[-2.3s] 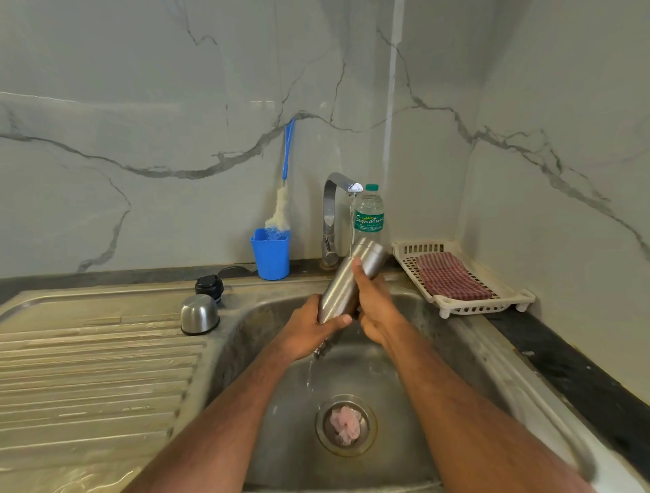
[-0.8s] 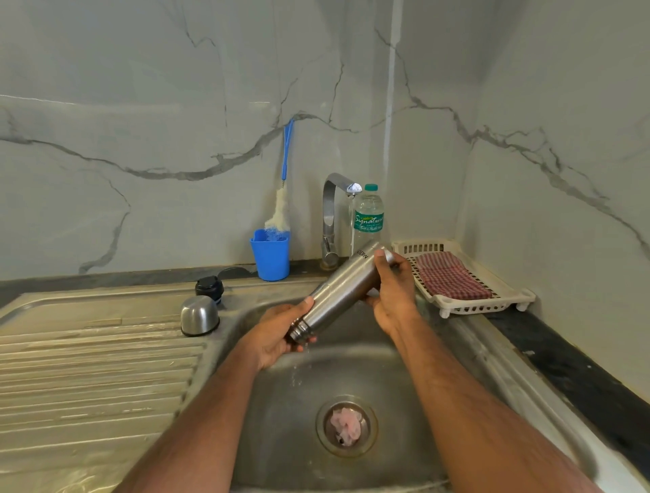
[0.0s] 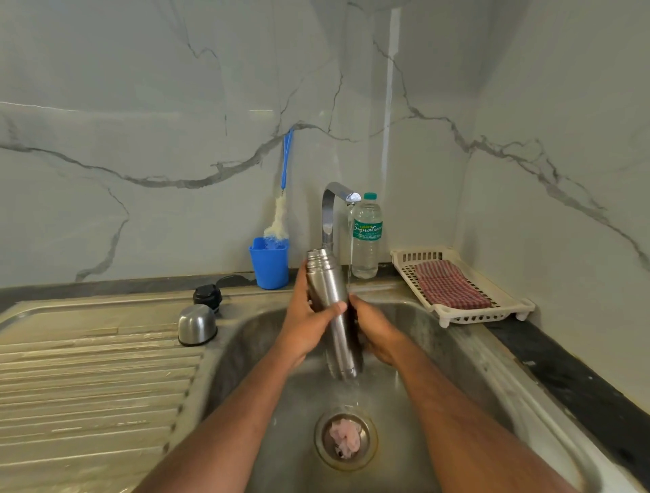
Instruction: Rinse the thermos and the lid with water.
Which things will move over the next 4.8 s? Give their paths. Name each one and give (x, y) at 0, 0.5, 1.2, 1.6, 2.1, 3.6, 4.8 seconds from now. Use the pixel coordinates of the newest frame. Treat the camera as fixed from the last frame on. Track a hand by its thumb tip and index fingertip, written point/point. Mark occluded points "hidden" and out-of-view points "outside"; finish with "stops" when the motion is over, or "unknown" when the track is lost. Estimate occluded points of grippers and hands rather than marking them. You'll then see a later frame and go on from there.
stainless steel thermos bottle: (334, 313) (332, 328) (336, 330) (332, 331) (342, 327) (343, 349) (321, 318)
left hand: (345, 305)/(309, 259) (353, 330)/(329, 276) (357, 335)/(338, 298) (347, 331)/(330, 294) (304, 316)/(311, 327) (314, 325)/(312, 336) (318, 301)/(349, 348)
right hand: (348, 293)/(331, 304) (343, 272)/(346, 269) (346, 271)/(352, 288) (320, 297)/(341, 277) (327, 290)/(354, 274) (326, 299)/(350, 286) (320, 296)/(352, 277)

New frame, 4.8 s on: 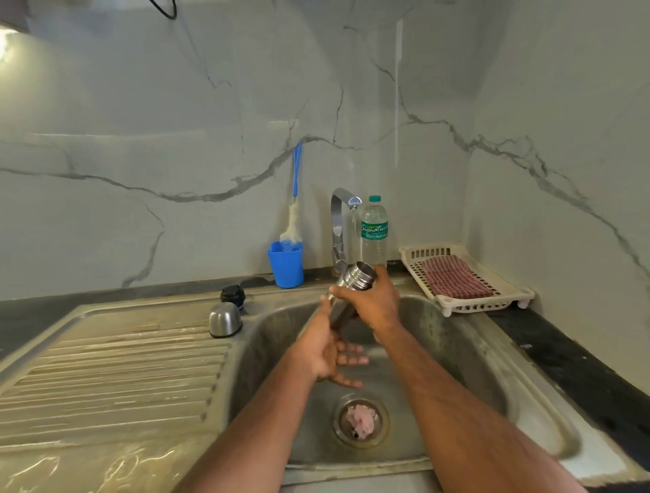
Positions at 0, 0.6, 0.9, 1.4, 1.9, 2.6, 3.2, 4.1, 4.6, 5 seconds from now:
stainless steel thermos bottle: (331, 310) (279, 306) (281, 298) (284, 260) (276, 285) (33, 362) outside outside stops
left hand: (328, 295)/(359, 337) (305, 302)/(273, 305) (314, 305)/(274, 299) (319, 283)/(276, 261) (306, 299)/(261, 274) (72, 375)/(8, 342) outside (176, 357)/(157, 367) (203, 311)/(187, 324) (208, 304)/(194, 323)
right hand: (330, 290)/(358, 273) (362, 344)/(368, 351) (364, 360)/(371, 363) (354, 356)/(360, 358) (328, 338)/(335, 342) (180, 369)/(189, 367) (147, 377)/(156, 376) (220, 359)/(220, 360) (255, 305)/(226, 280) (244, 307)/(230, 293)

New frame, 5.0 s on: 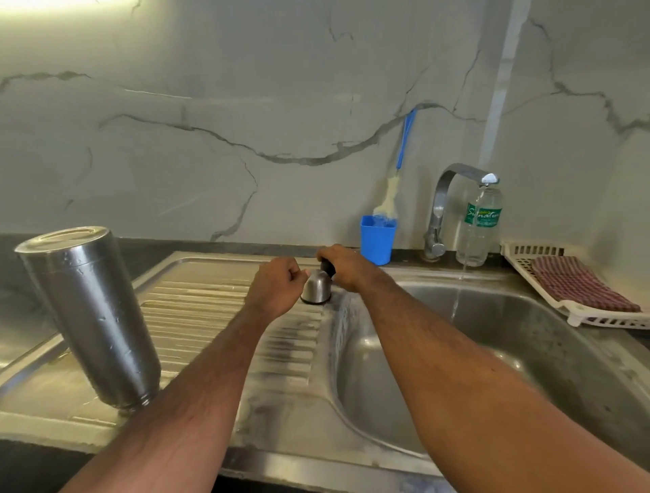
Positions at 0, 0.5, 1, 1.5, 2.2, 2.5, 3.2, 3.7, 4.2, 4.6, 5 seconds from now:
black thermos stopper: (327, 266) (451, 301) (452, 293) (463, 295) (459, 288) (456, 287) (454, 286) (464, 288) (455, 290) (450, 284) (450, 281)
left hand: (307, 269)/(293, 285) (425, 285)/(427, 286) (468, 311)/(456, 285) (449, 282)/(457, 299) (470, 303)/(455, 282) (456, 299)/(451, 291) (466, 288)/(458, 279) (473, 302)/(469, 274) (444, 281)/(459, 291) (449, 286)/(447, 281) (458, 286)/(454, 271)
right hand: (334, 278)/(320, 261) (442, 319)/(442, 296) (453, 281)/(450, 270) (473, 280)/(453, 276) (476, 275)/(454, 283) (472, 282)/(454, 281) (466, 283)/(458, 289) (476, 271)/(464, 276) (455, 270)/(453, 273) (458, 272)/(452, 264) (463, 283)/(460, 268)

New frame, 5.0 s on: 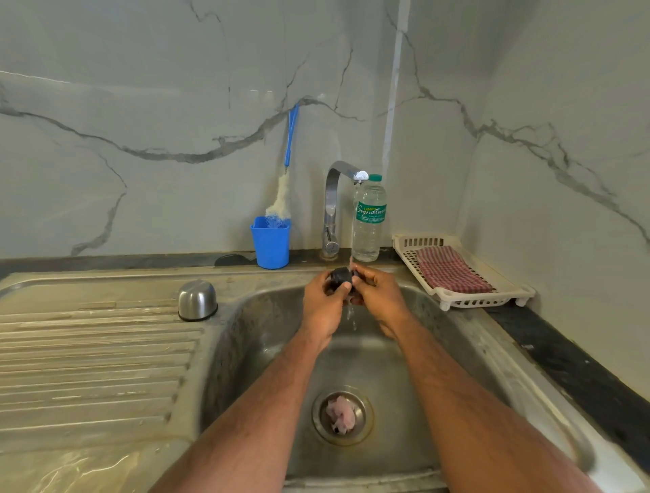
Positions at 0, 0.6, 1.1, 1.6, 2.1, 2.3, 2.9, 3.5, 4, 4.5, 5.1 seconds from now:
black thermos stopper: (340, 280) (344, 277) (341, 281) (344, 290) (350, 286) (348, 286) (349, 289) (354, 287) (329, 298) (316, 260) (289, 316)
left hand: (348, 284)/(344, 269) (347, 288)/(335, 262) (349, 283)/(346, 268) (350, 296)/(351, 275) (350, 283)/(347, 276) (344, 286)/(344, 276) (342, 284)/(330, 268) (335, 302)/(343, 302) (279, 314)/(285, 315) (254, 314)/(258, 321) (205, 347)/(210, 356)
right hand: (353, 280)/(350, 265) (355, 282)/(343, 281) (346, 266)/(339, 267) (353, 274)/(335, 284) (362, 273)/(344, 280) (358, 276)/(345, 279) (339, 304)/(338, 286) (346, 288)/(360, 280) (320, 305)/(333, 289) (303, 281)/(316, 266) (275, 326)/(289, 313)

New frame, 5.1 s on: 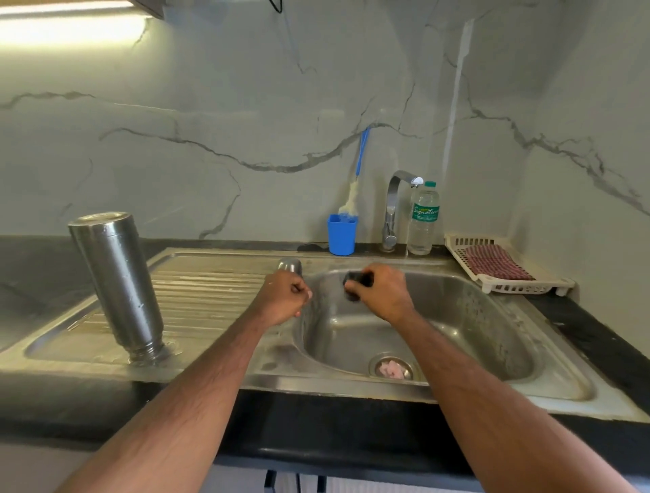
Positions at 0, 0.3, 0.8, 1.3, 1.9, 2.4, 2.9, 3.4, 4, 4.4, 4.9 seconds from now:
black thermos stopper: (356, 285) (330, 288) (215, 321) (193, 332) (187, 343) stops
steel thermos cup lid: (289, 268) (289, 268) (289, 268) (289, 268) (289, 268) (287, 269) (365, 275) (403, 266) (401, 262) (402, 265) (406, 264)
left hand: (302, 294)/(305, 300) (284, 307)/(284, 315) (167, 358)/(163, 368) (154, 355)/(151, 365) (278, 289)/(274, 298) (278, 275)/(275, 282) (346, 271)/(344, 263) (412, 275)/(402, 257) (404, 259)/(406, 253) (391, 261)/(403, 265) (414, 259)/(401, 262)
right hand: (348, 286)/(358, 279) (321, 294)/(330, 282) (204, 338)/(209, 308) (181, 349)/(192, 314) (293, 290)/(294, 280) (282, 274)/(289, 251) (362, 275)/(365, 261) (410, 258)/(405, 250) (411, 247)/(397, 244) (404, 254)/(399, 245) (410, 253)/(408, 248)

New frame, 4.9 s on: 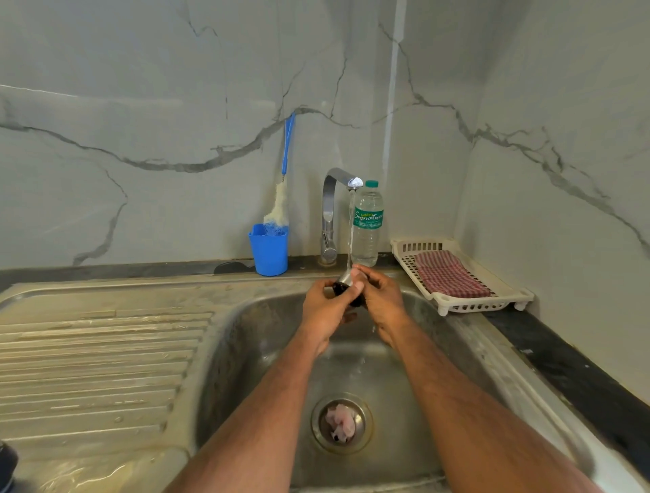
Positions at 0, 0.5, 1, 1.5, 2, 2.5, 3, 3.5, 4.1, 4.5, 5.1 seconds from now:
steel thermos cup lid: (349, 287) (350, 282) (346, 281) (354, 287) (335, 283) (342, 293) (339, 298) (337, 297) (349, 296) stops
left hand: (358, 281)/(344, 283) (339, 274)/(354, 282) (363, 288)/(339, 267) (365, 303)/(354, 277) (351, 293)/(338, 274) (360, 304)/(352, 287) (355, 307)/(346, 287) (350, 314)/(343, 287) (343, 322)/(341, 308) (351, 295)/(346, 286) (351, 315)/(347, 284)
right hand: (353, 272)/(351, 264) (353, 265)/(345, 266) (363, 272)/(340, 284) (361, 281)/(349, 276) (352, 267)/(362, 256) (348, 273)/(351, 274) (340, 281)/(340, 279) (332, 294)/(338, 315) (347, 295)/(357, 286) (361, 285)/(343, 299) (358, 281)/(350, 283)

